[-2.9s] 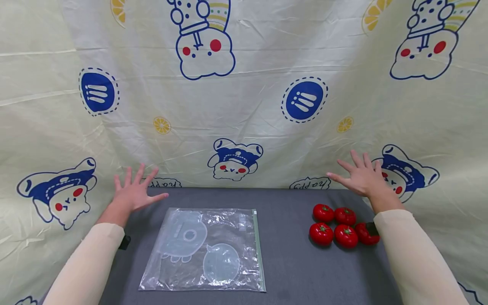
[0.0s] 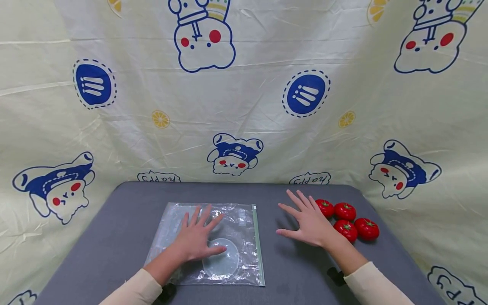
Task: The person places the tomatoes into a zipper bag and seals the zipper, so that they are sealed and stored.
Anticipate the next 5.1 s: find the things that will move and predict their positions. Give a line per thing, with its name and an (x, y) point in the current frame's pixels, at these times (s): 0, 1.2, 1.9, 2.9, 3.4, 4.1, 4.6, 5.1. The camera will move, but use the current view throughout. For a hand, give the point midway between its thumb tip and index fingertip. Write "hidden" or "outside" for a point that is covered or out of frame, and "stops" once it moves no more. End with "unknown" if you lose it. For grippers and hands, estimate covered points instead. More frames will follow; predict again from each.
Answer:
left hand: (234, 228) (245, 246) (244, 246) (245, 249) (246, 249) (244, 248) (253, 236) (251, 235)
right hand: (286, 217) (275, 223) (270, 229) (268, 236) (266, 238) stops

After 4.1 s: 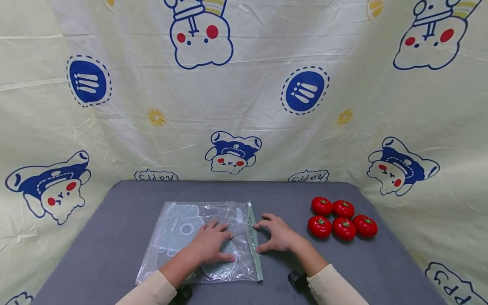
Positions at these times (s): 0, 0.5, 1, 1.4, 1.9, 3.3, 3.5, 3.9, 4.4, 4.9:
left hand: (243, 246) (252, 234) (250, 234) (250, 239) (253, 241) stops
right hand: (263, 237) (263, 237) (263, 237) (263, 237) (263, 237) (262, 236) (262, 235) (262, 234) (270, 231) (288, 229)

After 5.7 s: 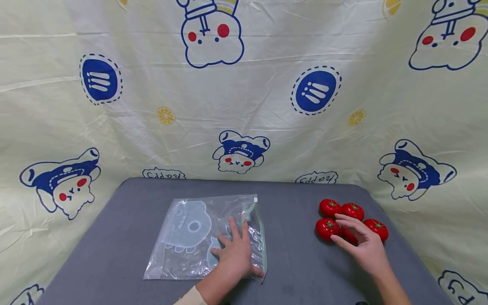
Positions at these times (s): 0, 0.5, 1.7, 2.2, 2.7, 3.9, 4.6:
right hand: (340, 225) (365, 218) (381, 221) (380, 223) (381, 225) (386, 220) (377, 222)

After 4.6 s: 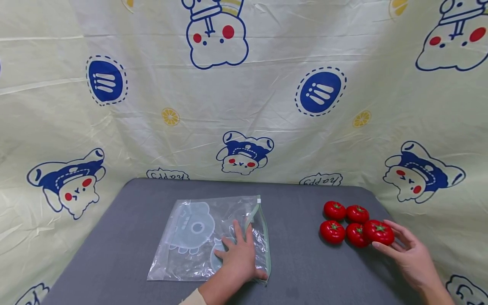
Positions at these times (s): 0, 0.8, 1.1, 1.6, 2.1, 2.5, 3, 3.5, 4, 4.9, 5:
red tomato: (378, 234) (356, 236) (346, 238) (333, 239) (314, 239) (302, 239) (289, 235) (279, 233) (270, 230) (263, 227) (262, 227)
right hand: (383, 225) (361, 229) (350, 231) (341, 232) (322, 234) (309, 234) (299, 231) (288, 230) (281, 227) (273, 225) (272, 225)

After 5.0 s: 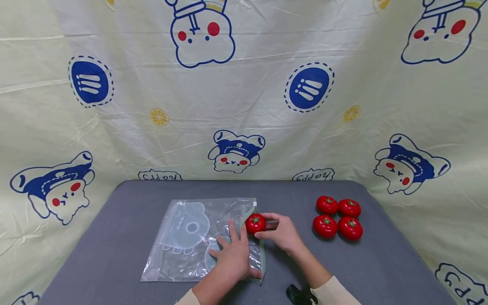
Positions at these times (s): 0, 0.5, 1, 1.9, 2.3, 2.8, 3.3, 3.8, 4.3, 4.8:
red tomato: (255, 225) (252, 223) (248, 221) (242, 218) stops
right hand: (266, 222) (264, 222) (262, 221) (261, 219) (265, 220) (274, 220) (281, 222) (292, 224) (310, 224) (328, 223)

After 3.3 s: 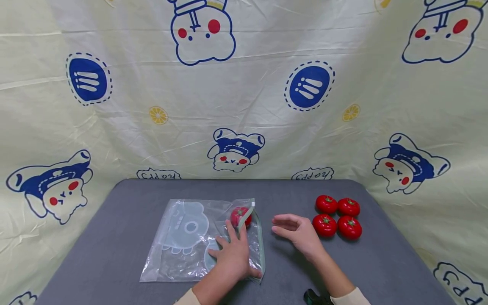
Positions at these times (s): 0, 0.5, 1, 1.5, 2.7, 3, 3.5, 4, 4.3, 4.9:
right hand: (281, 221) (292, 224) (310, 224) (327, 223) (355, 216) (355, 216) (354, 218) stops

